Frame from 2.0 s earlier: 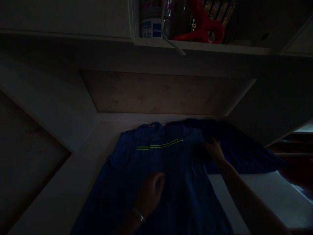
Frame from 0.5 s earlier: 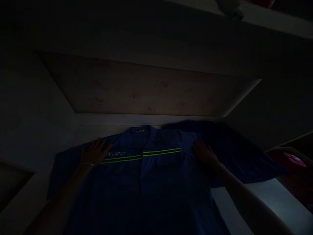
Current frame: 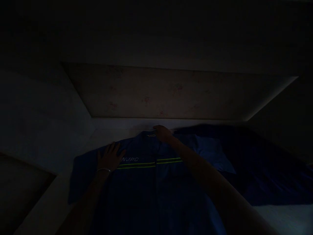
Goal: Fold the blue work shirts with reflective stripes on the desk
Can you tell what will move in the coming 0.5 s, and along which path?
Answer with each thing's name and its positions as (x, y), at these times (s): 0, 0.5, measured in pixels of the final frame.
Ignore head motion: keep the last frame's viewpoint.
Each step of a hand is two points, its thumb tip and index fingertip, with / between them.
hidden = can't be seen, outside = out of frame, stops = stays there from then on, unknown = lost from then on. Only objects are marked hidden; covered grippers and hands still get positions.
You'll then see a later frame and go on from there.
right hand: (154, 133)/(153, 130) (147, 134)/(149, 131)

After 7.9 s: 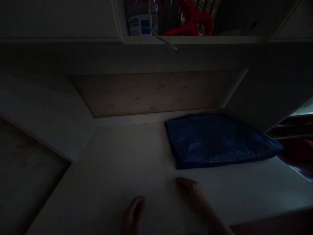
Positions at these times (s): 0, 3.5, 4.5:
blue work shirt with thin reflective stripes: (218, 140) (126, 171) (116, 168)
left hand: (145, 201)/(145, 200) (97, 155)/(94, 147) (102, 179)/(103, 178)

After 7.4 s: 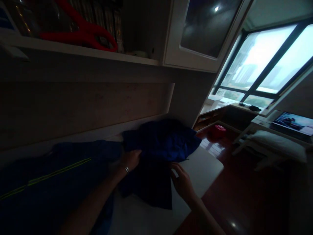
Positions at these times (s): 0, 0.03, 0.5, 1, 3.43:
navy work shirt with wide reflective stripes: (156, 157) (157, 156) (152, 157) (169, 182) outside
left hand: (138, 155)/(141, 153) (136, 152)/(138, 150) (127, 139)/(125, 136) (153, 169)/(152, 166) outside
right hand: (171, 169)/(168, 168) (171, 167)/(168, 165) (173, 176)/(167, 174) outside (101, 156)/(103, 154)

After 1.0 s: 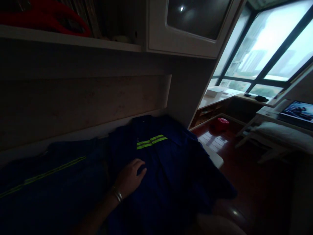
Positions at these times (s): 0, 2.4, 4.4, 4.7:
navy work shirt with wide reflective stripes: (164, 180) (61, 230) (46, 211) (46, 211)
dark blue work shirt: hidden (149, 145) (163, 142) (159, 144)
left hand: (145, 168)/(146, 164) outside unknown
right hand: outside (94, 155)/(97, 153) (130, 131)/(131, 129) (130, 133)/(132, 131)

